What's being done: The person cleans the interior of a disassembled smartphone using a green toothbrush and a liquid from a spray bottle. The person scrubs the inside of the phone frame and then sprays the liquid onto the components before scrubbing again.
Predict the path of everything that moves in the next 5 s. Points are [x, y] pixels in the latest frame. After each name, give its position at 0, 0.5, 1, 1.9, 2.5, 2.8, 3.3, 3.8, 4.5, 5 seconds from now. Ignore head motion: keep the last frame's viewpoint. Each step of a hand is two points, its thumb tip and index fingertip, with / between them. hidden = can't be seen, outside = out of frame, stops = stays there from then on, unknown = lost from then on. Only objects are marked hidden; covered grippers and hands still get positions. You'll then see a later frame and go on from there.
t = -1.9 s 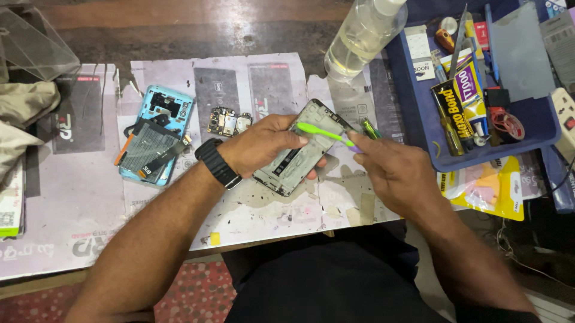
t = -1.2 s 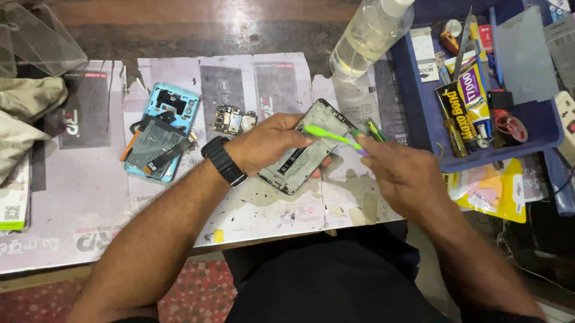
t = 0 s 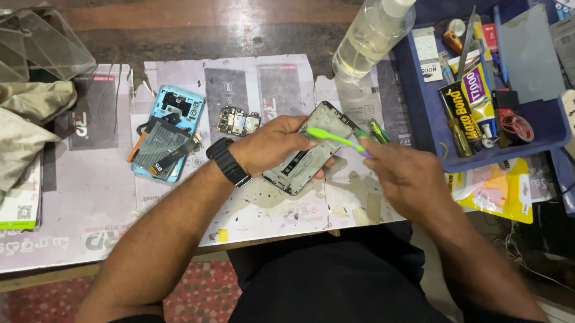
green toothbrush: [347, 142] [347, 139] [345, 142] [346, 144] [350, 138] [364, 137] [346, 139] [342, 140] [350, 138] [361, 132]
right hand: [368, 164]/[364, 139] [369, 160]/[363, 136] [363, 163]/[359, 139] [369, 164]/[365, 140] [368, 163]/[363, 139] [379, 158]/[375, 134] [368, 160]/[363, 136] [367, 161]/[360, 137] [368, 159]/[363, 134] [382, 154]/[376, 129]

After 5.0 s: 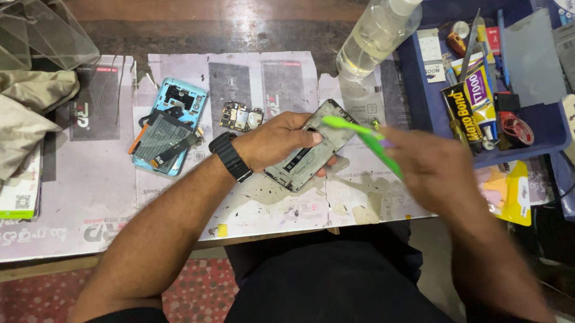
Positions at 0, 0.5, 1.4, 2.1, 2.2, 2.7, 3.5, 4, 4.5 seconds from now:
green toothbrush: [365, 131] [349, 137] [351, 139] [349, 137] [355, 132] [362, 119] [349, 133] [379, 134] [359, 147]
left hand: [319, 138]/[334, 141] [318, 140]/[336, 139] [318, 140]/[335, 139] [319, 138]/[334, 140] [319, 138]/[335, 140] [317, 138]/[333, 141] [315, 135]/[332, 135] [312, 129]/[331, 126] [291, 90]/[336, 118]
right hand: [385, 153]/[380, 128] [373, 159]/[368, 134] [372, 159]/[367, 135] [373, 152]/[370, 130] [371, 152]/[368, 130] [379, 142]/[375, 118] [369, 148]/[368, 126] [398, 156]/[390, 137] [377, 164]/[371, 147]

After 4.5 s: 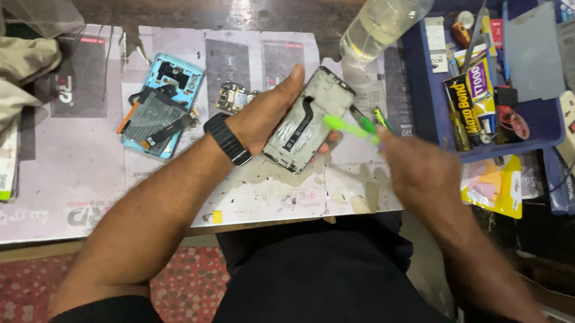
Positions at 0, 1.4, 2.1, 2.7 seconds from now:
green toothbrush: [363, 133] [341, 148] [319, 139] [319, 133]
left hand: [296, 68]/[340, 101] [288, 59]/[338, 105] [281, 60]/[335, 105] [276, 59]/[335, 102]
right hand: [381, 152]/[375, 133] [369, 160]/[357, 146] [344, 145]/[330, 132] [344, 145]/[332, 130]

